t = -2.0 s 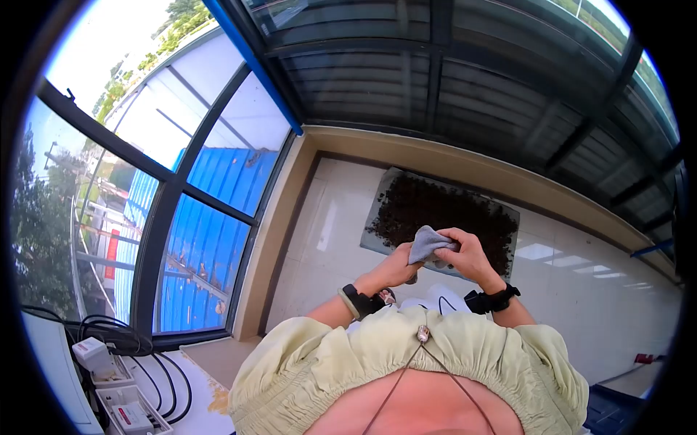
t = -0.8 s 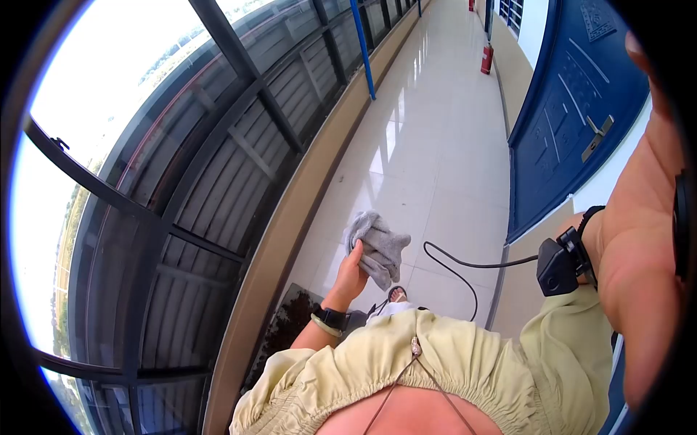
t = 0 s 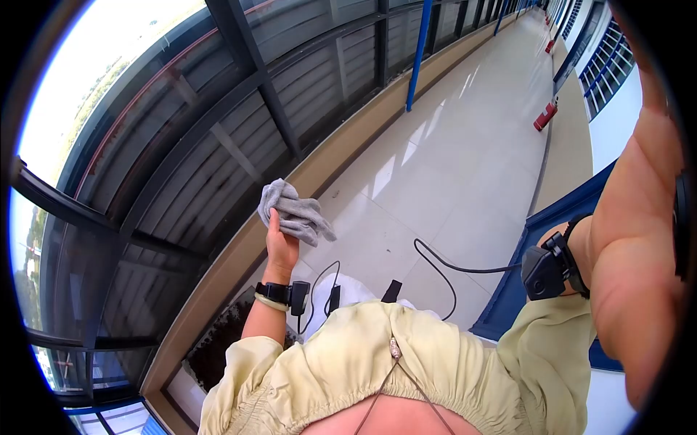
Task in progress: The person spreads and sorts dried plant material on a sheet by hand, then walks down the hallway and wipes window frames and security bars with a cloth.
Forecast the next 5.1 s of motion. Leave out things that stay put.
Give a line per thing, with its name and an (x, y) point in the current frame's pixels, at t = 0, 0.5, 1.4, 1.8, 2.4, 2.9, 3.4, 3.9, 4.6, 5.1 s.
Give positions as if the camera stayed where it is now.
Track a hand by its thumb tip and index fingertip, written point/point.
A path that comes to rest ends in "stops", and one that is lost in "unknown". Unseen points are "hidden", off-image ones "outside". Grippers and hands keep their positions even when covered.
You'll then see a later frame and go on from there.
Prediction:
gray cleaning cloth: (294, 212) (228, 136) (343, 38) (400, 23) (469, 12) (460, 1) outside (465, 0) (467, 5) (475, 2)
left hand: (270, 209)/(286, 198) (206, 138)/(219, 127) (362, 39)/(358, 42) (414, 32)/(406, 26) (468, 9)/(467, 11) (467, 4)/(463, 3) (461, 0)/(456, 1) (470, 1)/(466, 2) (472, 9)/(470, 7) (479, 6)/(478, 4)

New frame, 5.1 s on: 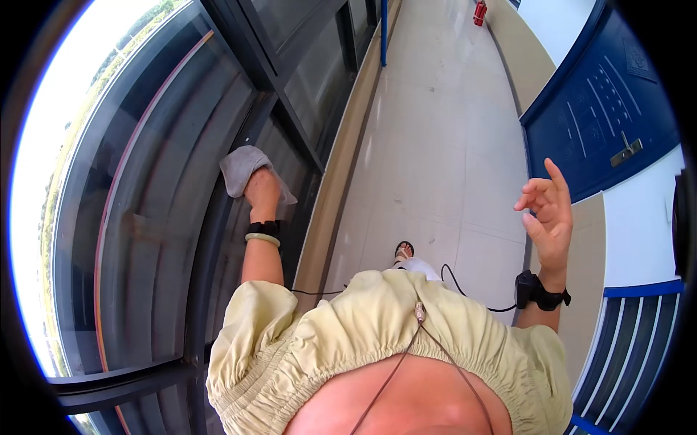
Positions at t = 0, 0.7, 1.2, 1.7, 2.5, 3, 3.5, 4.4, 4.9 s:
gray cleaning cloth: (245, 167) (293, 44) (278, 21) outside outside outside outside outside outside
left hand: (269, 169)/(260, 161) (319, 32)/(315, 32) (291, 15)/(283, 15) outside outside outside outside outside outside
right hand: (526, 217)/(545, 163) (325, 41)/(318, 45) (308, 11)/(300, 12) outside outside outside outside outside outside

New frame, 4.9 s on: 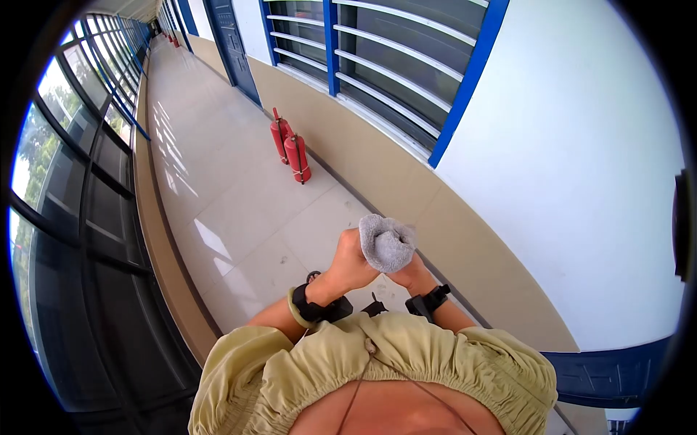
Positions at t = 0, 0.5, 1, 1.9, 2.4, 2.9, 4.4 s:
gray cleaning cloth: (386, 243) (406, 80) (416, 53) (392, 14) (388, 15) (358, 36) (380, 95)
left hand: (392, 251)/(390, 234) (370, 64)/(379, 60) (404, 58)/(413, 49) (388, 15)/(389, 5) (383, 11)/(389, 4) (346, 34)/(354, 26) (362, 84)/(367, 82)
right hand: (393, 232)/(375, 228) (429, 80)/(441, 73) (411, 58)/(418, 49) (402, 15)/(406, 2) (393, 17)/(393, 3) (355, 44)/(355, 38) (388, 114)/(391, 107)

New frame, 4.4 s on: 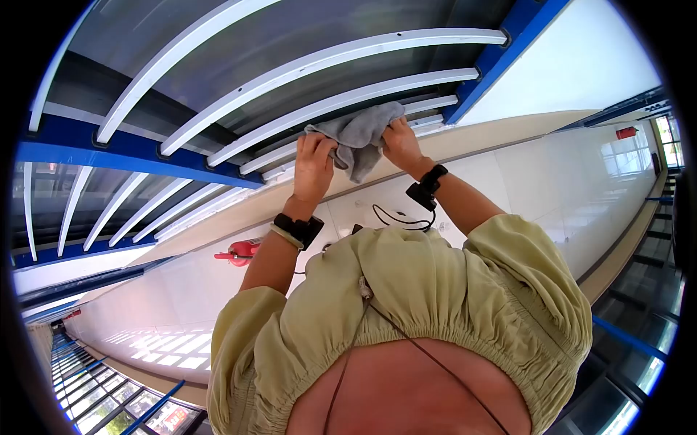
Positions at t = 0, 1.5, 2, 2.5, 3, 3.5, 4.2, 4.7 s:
gray cleaning cloth: (357, 135) (169, 212) (114, 253) (82, 260) (107, 216) (64, 219) (63, 266) (41, 257)
left hand: (325, 154)/(334, 146) (167, 239)/(161, 236) (124, 274)/(121, 274) (82, 273)/(75, 271) (111, 234)/(105, 228) (73, 237)/(63, 241) (62, 271)/(56, 267) (36, 257)/(28, 256)
right hand: (384, 139)/(378, 128) (183, 206)/(172, 197) (119, 250)/(117, 245) (91, 256)/(83, 251) (125, 212)/(104, 208) (88, 208)/(59, 207) (63, 260)/(56, 260) (35, 246)/(27, 257)

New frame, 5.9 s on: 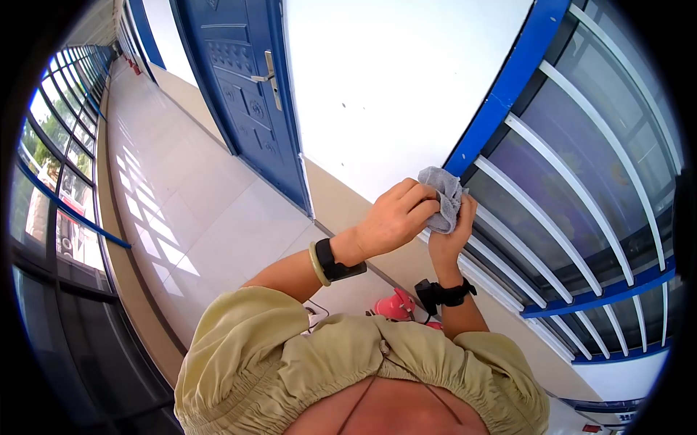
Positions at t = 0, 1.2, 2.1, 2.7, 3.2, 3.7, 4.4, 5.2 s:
gray cleaning cloth: (442, 196) (188, 99) (174, 98) (183, 90) (179, 90) (169, 84) (160, 80) (156, 71)
left hand: (424, 220)/(436, 208) (188, 118)/(182, 118) (168, 95)/(170, 97) (178, 85)/(180, 87) (169, 87)/(170, 89) (161, 79)/(162, 81) (153, 75)/(154, 76) (154, 67)/(155, 67)
right hand: (439, 205)/(453, 189) (190, 95)/(194, 85) (184, 95)/(185, 94) (195, 86)/(195, 85) (189, 90)/(192, 91) (177, 85)/(179, 86) (167, 84)/(170, 82) (161, 71)/(162, 70)

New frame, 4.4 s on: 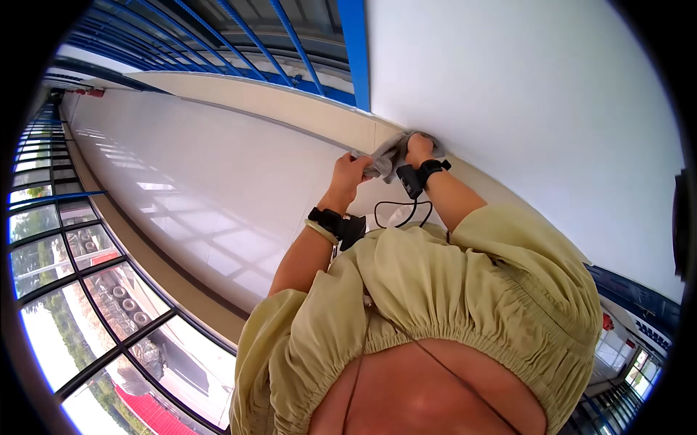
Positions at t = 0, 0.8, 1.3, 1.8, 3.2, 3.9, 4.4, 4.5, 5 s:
gray cleaning cloth: (392, 154) (278, 94) (218, 38) (217, 7) (166, 3) (133, 26) (134, 50) (144, 54) (136, 74)
left hand: (368, 155)/(369, 155) (251, 79)/(250, 78) (204, 24)/(209, 21) (205, 6)/(194, 0) (144, 41)/(146, 40) (128, 63)/(128, 63) (125, 76)/(126, 78) (130, 78)/(131, 79) (134, 74)/(137, 71)
right hand: (409, 155)/(412, 147) (309, 91)/(305, 86) (234, 33)/(236, 30) (231, 5)/outside (171, 13)/(170, 11) (144, 30)/(139, 22) (142, 51)/(139, 43) (156, 53)/(153, 46) (135, 70)/(134, 63)

